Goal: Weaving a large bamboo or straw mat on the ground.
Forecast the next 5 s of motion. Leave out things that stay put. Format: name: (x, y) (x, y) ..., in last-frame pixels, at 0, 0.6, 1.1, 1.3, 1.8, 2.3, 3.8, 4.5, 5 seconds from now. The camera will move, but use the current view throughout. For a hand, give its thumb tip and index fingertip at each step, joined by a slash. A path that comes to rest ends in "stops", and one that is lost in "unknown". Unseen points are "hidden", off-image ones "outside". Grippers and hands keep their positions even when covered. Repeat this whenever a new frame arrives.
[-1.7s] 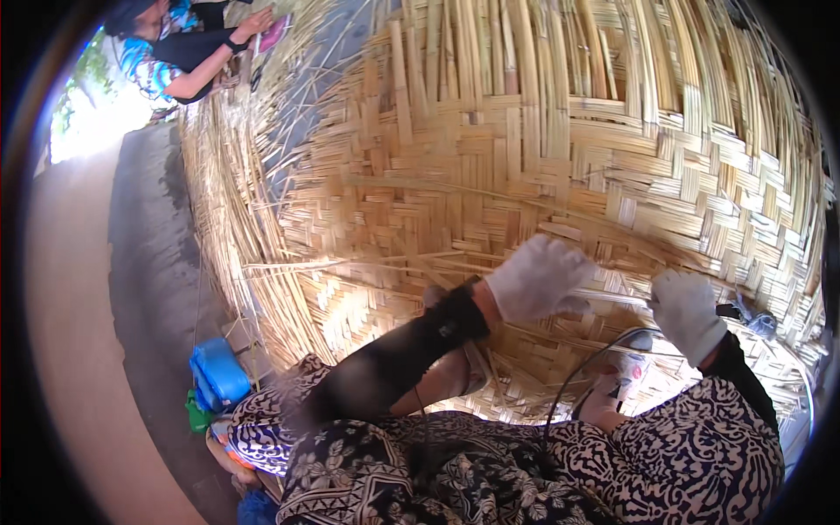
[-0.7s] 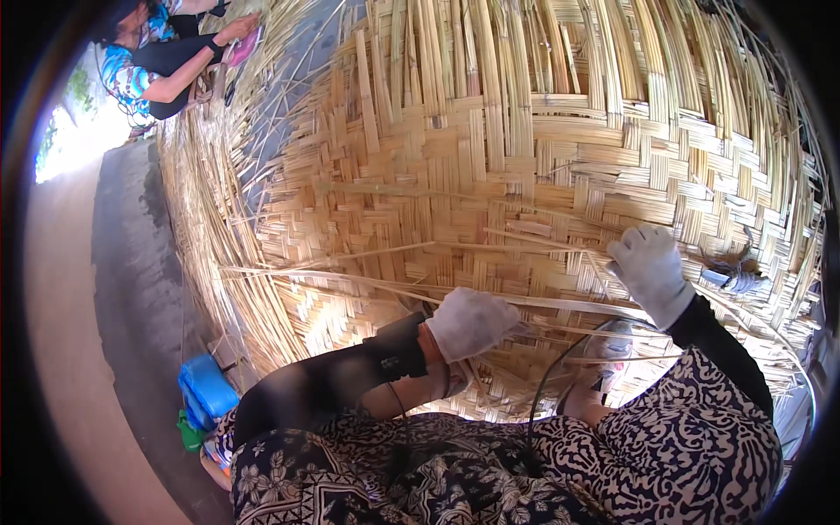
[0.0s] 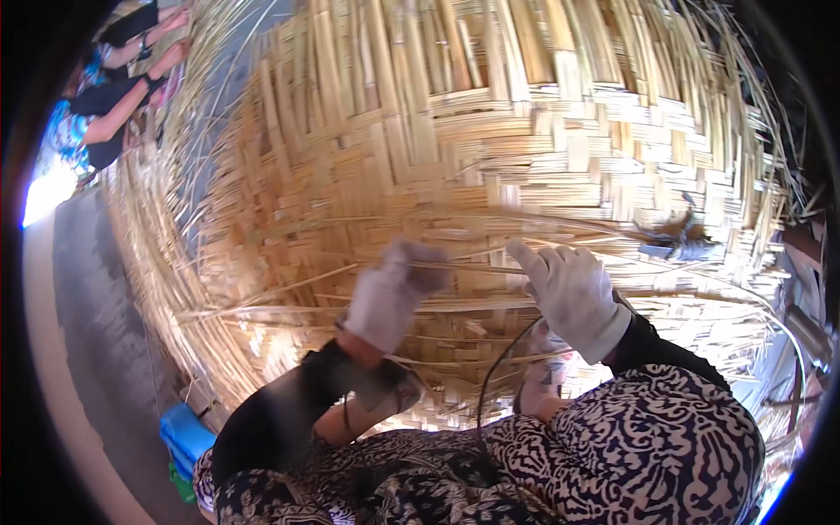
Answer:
bunch of split reed strips: (420, 260) (436, 220) (405, 165) (413, 179) (439, 172) (499, 191) (517, 156) (319, 74) (368, 44)
left hand: (396, 246)/(431, 250) (386, 248)/(387, 237) (321, 206)/(325, 192) (316, 215)/(323, 197) (378, 164)/(371, 135) (483, 194)/(481, 178) (506, 175)/(473, 190) (325, 69)/(326, 75) (380, 46)/(389, 56)
right hand: (529, 287)/(514, 257) (556, 316)/(554, 308) (563, 238)/(569, 207) (609, 185)/(593, 152) (643, 143)/(619, 132) (640, 166)/(623, 160) (655, 120)/(644, 110) (502, 9)/(496, 29) (477, 23)/(488, 44)

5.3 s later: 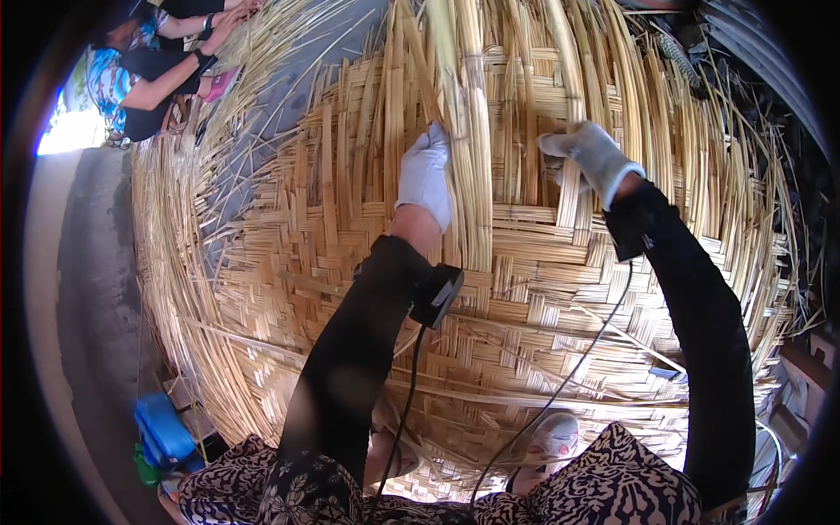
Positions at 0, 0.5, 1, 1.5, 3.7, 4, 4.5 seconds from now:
bunch of split reed strips: (436, 118) (468, 139) (521, 171) (589, 177) (594, 204) (586, 204) (586, 204)
left hand: (438, 125)/(454, 129) (481, 158)/(484, 161) (458, 137)/(458, 121) (629, 187)/(610, 183) (585, 169)/(581, 144) (685, 221)/(663, 213) (676, 186)/(654, 199)
right hand: (541, 144)/(546, 152) (542, 158)/(538, 151) (639, 196)/(640, 180) (663, 203)/(656, 189) (670, 218)/(677, 209) (721, 193)/(718, 184) (693, 187)/(690, 175)

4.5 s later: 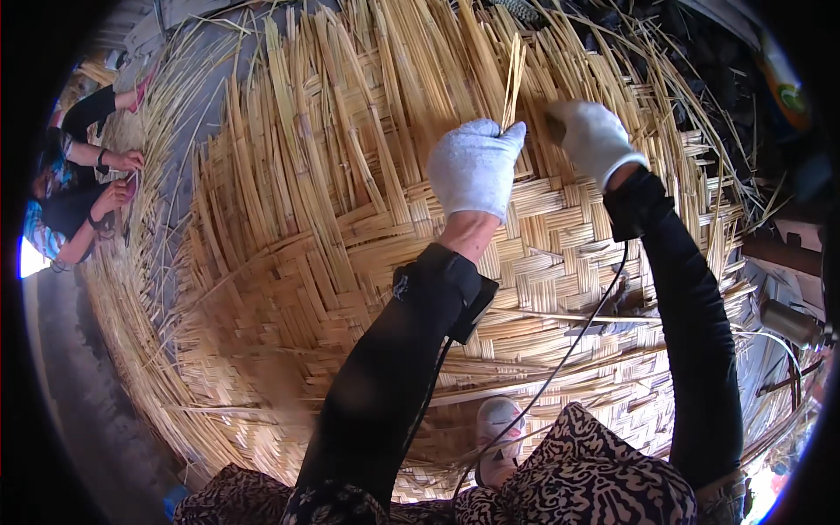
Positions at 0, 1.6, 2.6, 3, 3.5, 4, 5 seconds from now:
left hand: (521, 129)/(504, 153) (531, 156)/(529, 151) (558, 175)/(556, 161) (609, 164)/(599, 170) (598, 135)/(581, 156) (574, 140)/(570, 139) (544, 235)/(551, 228)
right hand: (558, 121)/(552, 110) (564, 94)/(562, 59) (603, 154)/(603, 153) (596, 109)/(602, 112) (590, 113)/(585, 108) (593, 131)/(591, 111) (610, 132)/(622, 100)

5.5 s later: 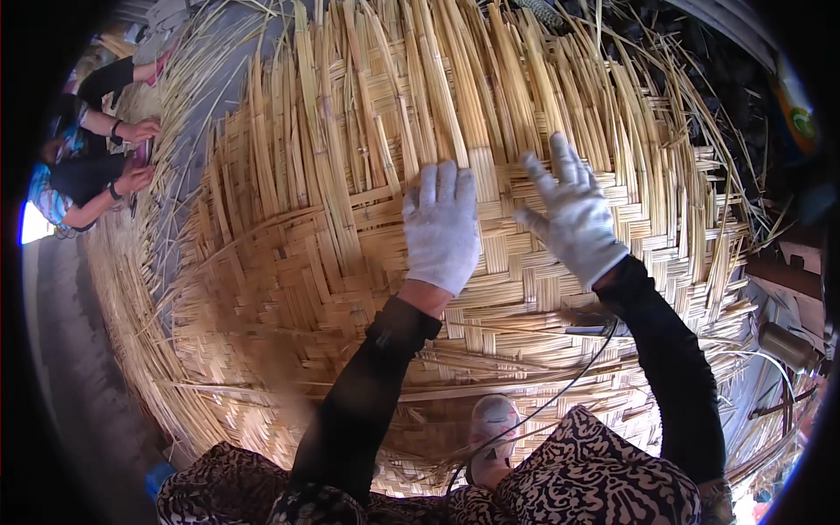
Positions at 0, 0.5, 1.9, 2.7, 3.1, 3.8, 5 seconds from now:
flat golden reed strip: hidden hidden hidden (237, 247) (216, 263) (142, 270) (226, 255)
dark-handled metal hand tool: (593, 319) (593, 319) (622, 359) hidden hidden hidden hidden
left hand: (467, 208)/(464, 174) (456, 216)/(428, 162) (53, 350)/(56, 335) (225, 251)/(231, 244) (194, 273)/(200, 262) (163, 300)/(171, 287) (209, 265)/(224, 268)
right hand: (522, 203)/(535, 146) (508, 161)/(494, 135) (635, 330)/(640, 303) (673, 318)/(677, 300) (705, 310)/(707, 277) (195, 353)/(198, 299) (401, 240)/(397, 249)

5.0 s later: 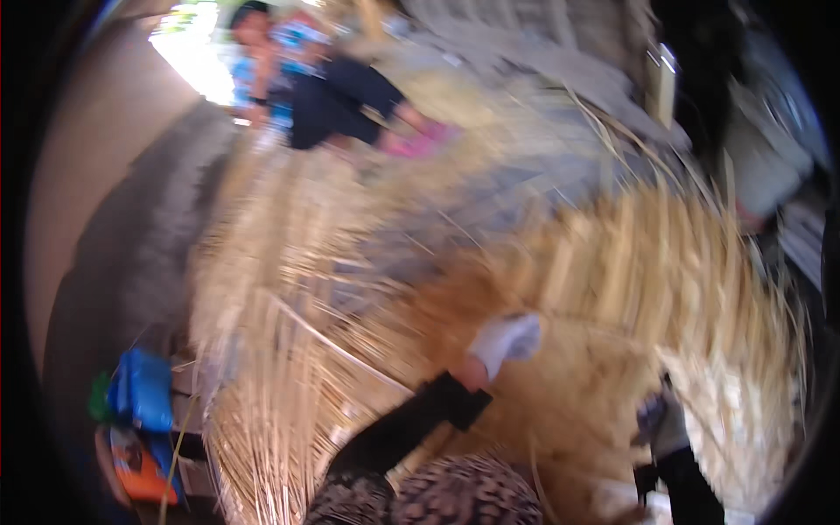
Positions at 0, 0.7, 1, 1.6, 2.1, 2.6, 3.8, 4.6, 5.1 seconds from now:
flat golden reed strip: (551, 319) (554, 317) (569, 284) (641, 278) (648, 280) (643, 286) (539, 321) (583, 261) (600, 263)
left hand: (528, 314)/(530, 325) (565, 308)/(568, 309) (591, 282)/(586, 282) (617, 298)/(610, 288) (608, 311)/(598, 294) (627, 304)/(626, 292) (580, 322)/(566, 323) (555, 288)/(550, 282) (587, 290)/(575, 281)
right hand: (668, 381)/(657, 386) (617, 331)/(618, 307) (617, 341)/(622, 338) (633, 323)/(638, 328) (638, 323)/(642, 326) (632, 311)/(640, 318) (624, 331)/(621, 322) (582, 305)/(593, 310) (591, 303)/(599, 310)

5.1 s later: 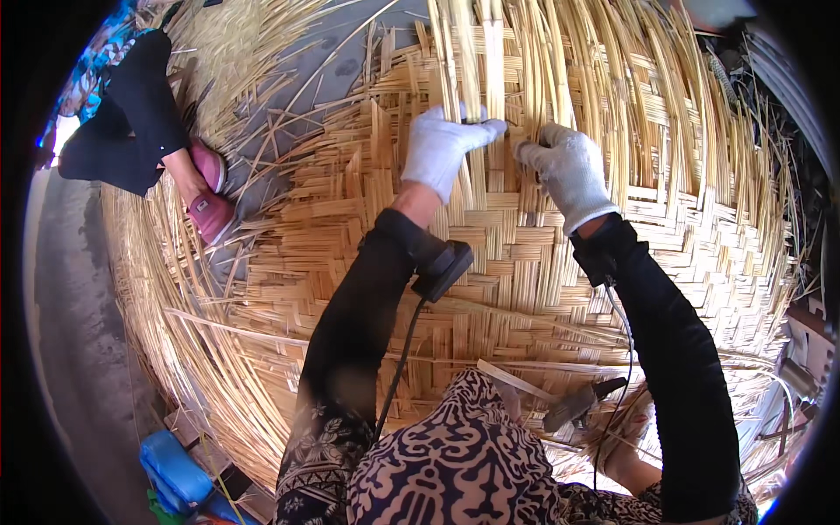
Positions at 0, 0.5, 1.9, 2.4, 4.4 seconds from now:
flat golden reed strip: (514, 85) (385, 115) (399, 91) (411, 90) hidden
left hand: (506, 130)/(483, 119) (464, 122)/(454, 103) (386, 147)/(379, 132) (385, 153)/(383, 142) (363, 184)/(354, 179)
right hand: (519, 147)/(534, 152) (513, 170)/(511, 166) (428, 164)/(440, 162) (429, 164)/(444, 164) (438, 208)/(440, 187)

